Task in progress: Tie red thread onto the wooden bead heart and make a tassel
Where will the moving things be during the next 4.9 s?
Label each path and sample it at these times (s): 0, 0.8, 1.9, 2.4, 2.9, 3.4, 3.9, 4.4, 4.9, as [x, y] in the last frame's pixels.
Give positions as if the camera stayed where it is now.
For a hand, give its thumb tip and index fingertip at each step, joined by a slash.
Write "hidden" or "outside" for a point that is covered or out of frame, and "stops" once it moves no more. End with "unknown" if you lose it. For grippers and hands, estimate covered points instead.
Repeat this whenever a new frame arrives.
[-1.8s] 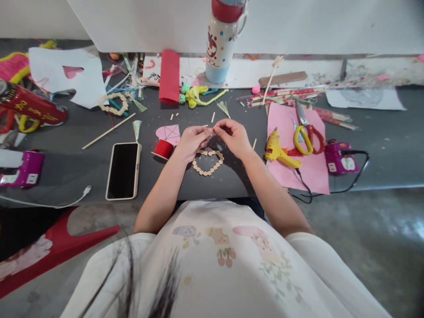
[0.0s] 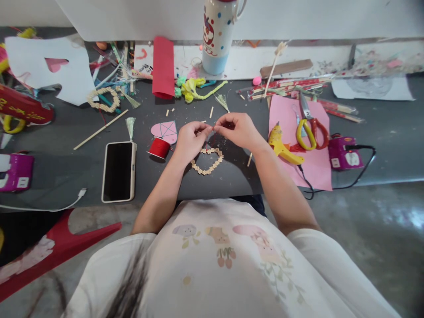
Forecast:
left hand: [211, 127]/[211, 131] [212, 129]/[211, 132] [211, 134]/[211, 134] [209, 131]/[212, 133] [213, 137]/[213, 136] [211, 138]/[213, 140] [210, 137]/[211, 139] stops
right hand: [214, 129]/[216, 131] [215, 129]/[215, 130] [218, 131]/[217, 133] [218, 130]/[216, 134] [218, 138]/[213, 137] [217, 141]/[213, 139] [217, 140]/[213, 137] [218, 138]/[214, 136] [217, 137]/[214, 136]

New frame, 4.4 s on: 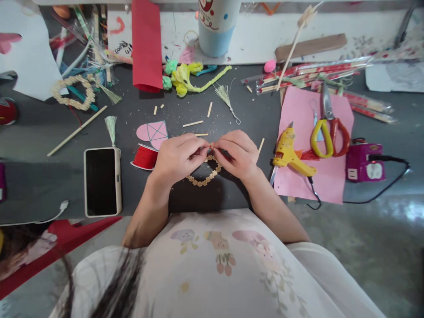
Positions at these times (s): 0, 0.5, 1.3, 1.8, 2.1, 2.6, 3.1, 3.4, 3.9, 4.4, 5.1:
left hand: [205, 147]/[206, 150] [203, 147]/[204, 149] [193, 144]/[197, 145] [201, 147]/[203, 144] [198, 144]/[200, 145] [197, 140]/[198, 143] [199, 140]/[202, 141] [199, 142]/[203, 141] [190, 145]/[199, 143] [207, 152]/[207, 152] [203, 146]/[204, 148]
right hand: [215, 150]/[210, 148] [214, 149]/[210, 148] [218, 148]/[213, 146] [218, 147]/[213, 146] [219, 147]/[214, 146] [221, 143]/[217, 143] [220, 140]/[212, 137] [206, 155]/[201, 148] [205, 152]/[210, 154] [206, 147]/[211, 149] [210, 147]/[210, 148]

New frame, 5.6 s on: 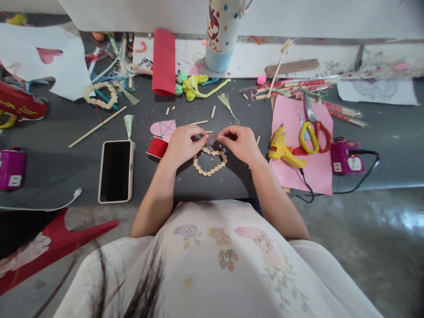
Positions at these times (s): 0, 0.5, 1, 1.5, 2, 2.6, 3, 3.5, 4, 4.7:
wooden bead heart: [210, 161] [210, 161] [210, 161] [210, 161] [212, 163] [215, 153] stops
piece of red thread: [213, 139] [213, 139] [213, 136] [215, 134] [216, 134] [219, 131] [219, 130] stops
left hand: [207, 138]/[208, 141] [205, 138]/[206, 142] [208, 135]/[208, 139] [213, 142]/[210, 140] [216, 145]/[215, 149] [225, 135]/[219, 140] stops
right hand: [218, 138]/[218, 140] [219, 138]/[219, 141] [218, 138]/[216, 138] [219, 128]/[219, 132] [220, 125]/[221, 129] [221, 125]/[221, 130] [222, 123]/[221, 129] [223, 122]/[221, 128] [224, 114]/[220, 123] [221, 120]/[222, 128]

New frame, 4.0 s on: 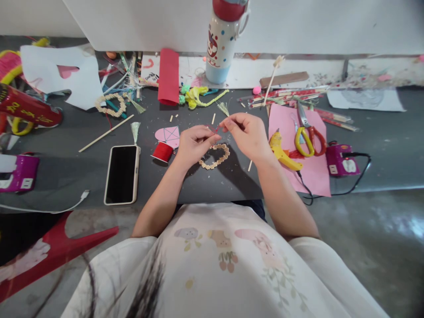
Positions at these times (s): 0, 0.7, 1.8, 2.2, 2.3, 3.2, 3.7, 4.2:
right hand: [223, 120]/[220, 128] [221, 125]/[222, 133] [216, 126]/[221, 133] [218, 126]/[220, 133] [217, 125]/[220, 133] [219, 131]/[222, 136] [219, 128]/[222, 134] [222, 132]/[224, 136]

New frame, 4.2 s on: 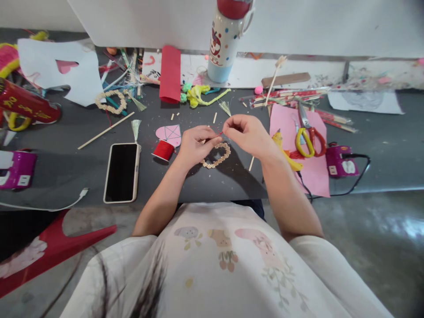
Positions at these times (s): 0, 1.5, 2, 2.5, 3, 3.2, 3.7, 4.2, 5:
left hand: [227, 139]/[219, 144] [218, 127]/[215, 128] [215, 127]/[213, 129] [214, 128]/[213, 130] [219, 132]/[217, 134] stops
right hand: [224, 131]/[226, 135] [219, 126]/[220, 130] stops

